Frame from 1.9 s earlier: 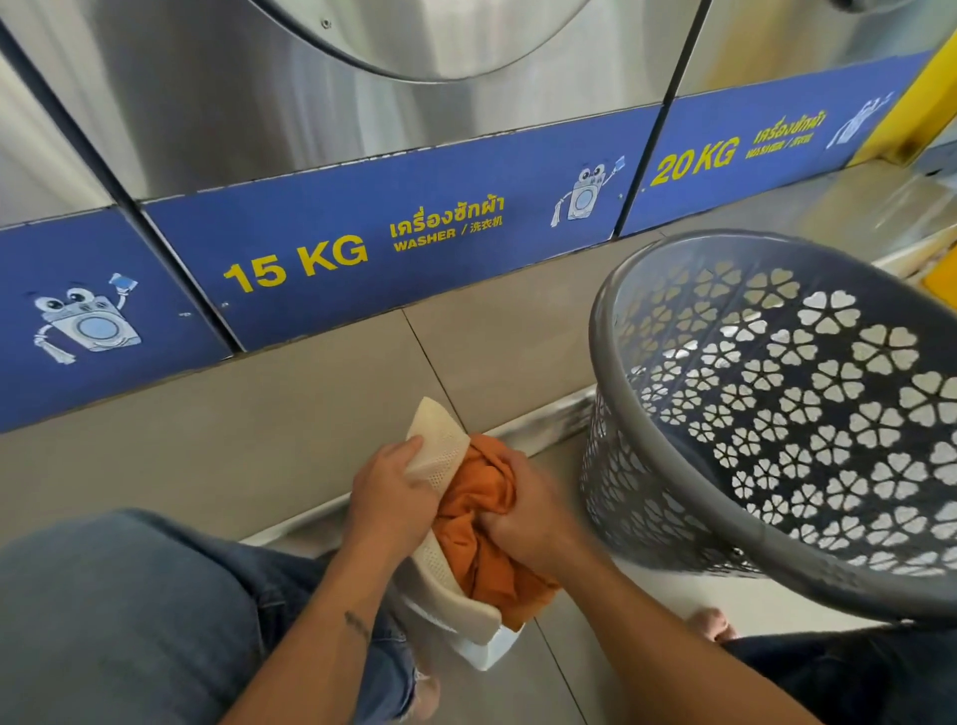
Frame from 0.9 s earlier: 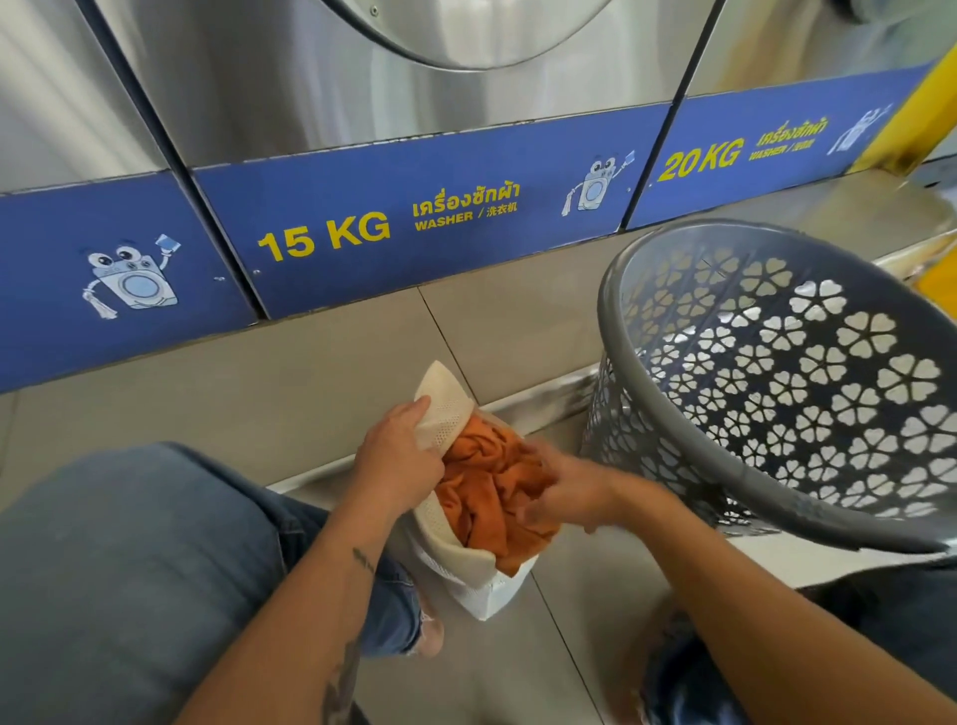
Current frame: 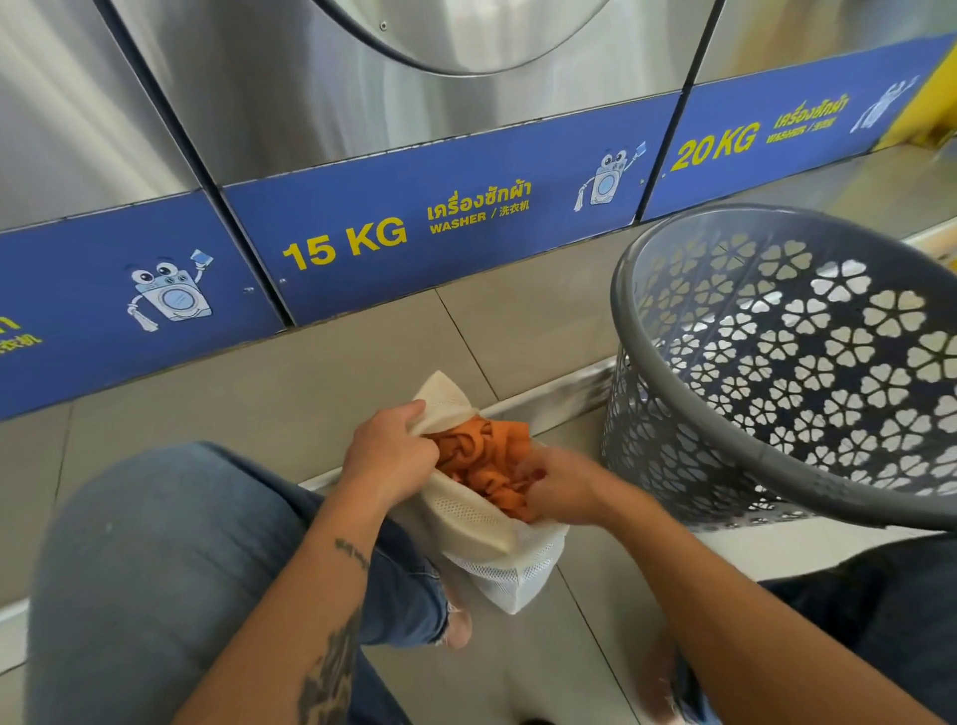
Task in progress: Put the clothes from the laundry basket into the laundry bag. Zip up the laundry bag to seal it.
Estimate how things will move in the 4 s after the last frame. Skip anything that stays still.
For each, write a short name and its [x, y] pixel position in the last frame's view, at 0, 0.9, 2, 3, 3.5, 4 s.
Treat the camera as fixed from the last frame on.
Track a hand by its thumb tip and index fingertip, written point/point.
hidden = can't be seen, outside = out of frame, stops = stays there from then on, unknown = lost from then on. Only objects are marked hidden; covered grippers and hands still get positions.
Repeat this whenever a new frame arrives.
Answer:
white mesh laundry bag: [481, 520] [470, 527] [477, 514] [477, 511] [481, 524] [492, 549]
orange garment: [486, 460] [478, 461] [493, 456] [505, 465] [507, 476] [514, 505]
left hand: [422, 448]/[424, 394] [429, 441]/[437, 394] [442, 423]/[443, 404] [442, 402]/[444, 371] [449, 400]/[461, 394] [483, 428]/[493, 416]
right hand: [507, 499]/[501, 488] [478, 481]/[478, 463] [504, 492]/[494, 509] [523, 436]/[508, 419] [477, 412]/[466, 419] [505, 427]/[500, 434]

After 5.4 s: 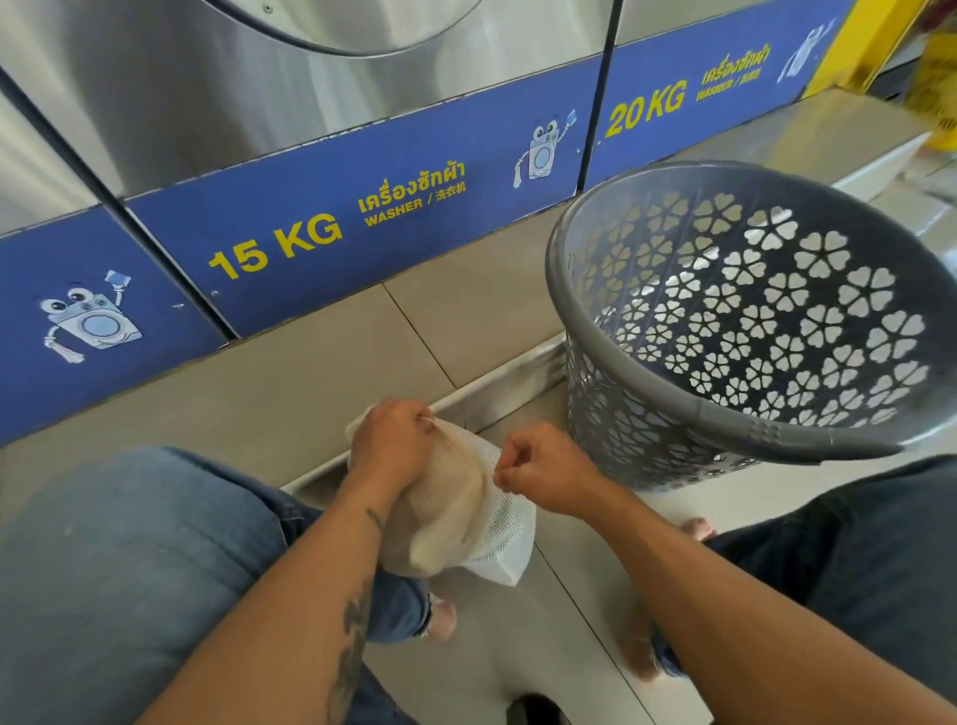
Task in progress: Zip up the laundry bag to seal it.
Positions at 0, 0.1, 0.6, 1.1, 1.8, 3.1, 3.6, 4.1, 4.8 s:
white mesh laundry bag: [452, 501] [450, 504] [448, 523] [447, 518] [473, 510] [476, 503] [475, 508] [479, 495] [469, 502]
left hand: [421, 419]/[433, 423] [411, 415]/[424, 421] [469, 479]/[473, 480] [461, 468]/[470, 464] [460, 431]/[466, 431] [464, 438]/[472, 432] [462, 439]/[471, 434] [449, 445]/[461, 439] [458, 440]/[467, 434]
right hand: [497, 481]/[502, 480] [492, 480]/[493, 479] [495, 510]/[495, 505] [486, 526]/[484, 524] [473, 458]/[472, 464] [472, 460]/[471, 463] [469, 478]/[470, 481] [456, 489]/[457, 495] [473, 482]/[471, 472]

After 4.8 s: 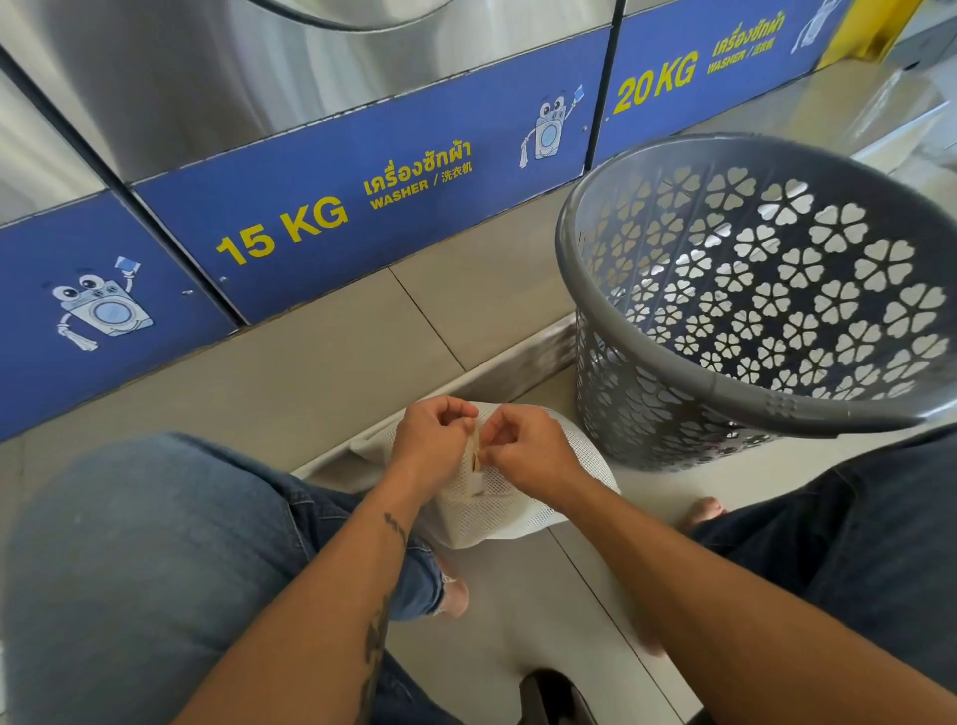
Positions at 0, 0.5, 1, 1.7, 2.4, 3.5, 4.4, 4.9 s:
white mesh laundry bag: [481, 481] [480, 480] [482, 475] [481, 468] [485, 458] [482, 457] [474, 481] [461, 463]
left hand: [469, 421]/[478, 415] [459, 425]/[468, 417] [456, 428]/[465, 420] [449, 424]/[458, 413] [445, 419]/[461, 408] [458, 417]/[482, 425] [462, 506]/[435, 442] [426, 476]/[410, 423]
right hand: [485, 462]/[483, 451] [492, 470]/[469, 456] [475, 498]/[469, 464] [464, 504]/[462, 465] [458, 483]/[477, 481] [518, 469]/[521, 460] [499, 459]/[508, 400] [491, 448]/[509, 381]

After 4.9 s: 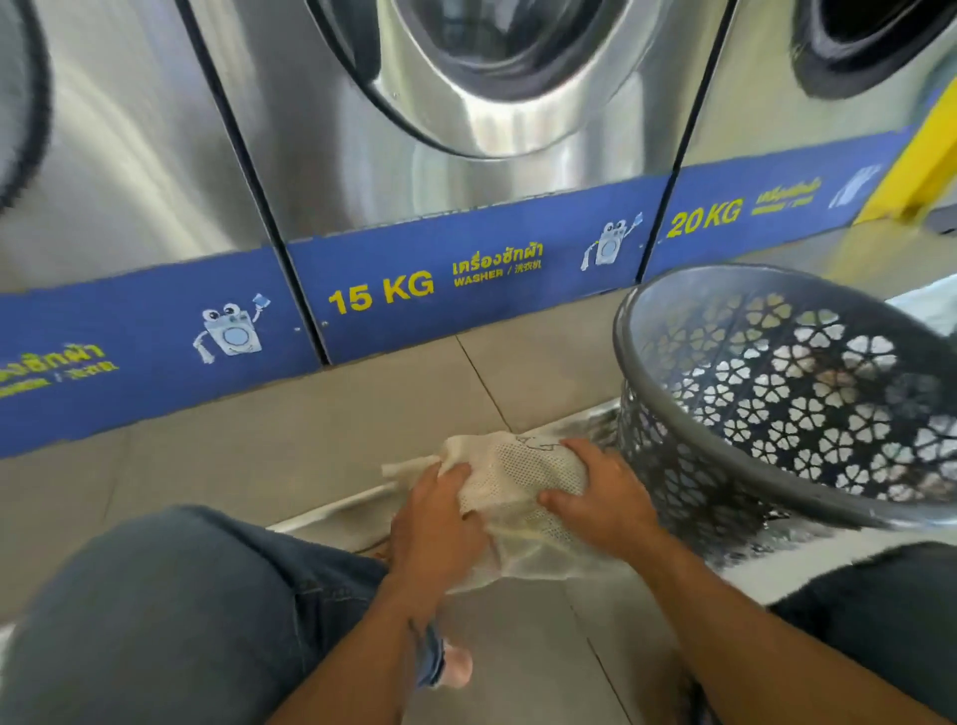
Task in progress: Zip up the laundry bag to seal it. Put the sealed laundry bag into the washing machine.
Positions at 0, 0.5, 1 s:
white mesh laundry bag: [508, 505] [422, 347] [420, 347]
left hand: [477, 510]/[468, 461] [392, 369]/[391, 319] [402, 380]/[379, 335]
right hand: [538, 496]/[560, 440] [459, 342]/[476, 288] [457, 356]/[465, 308]

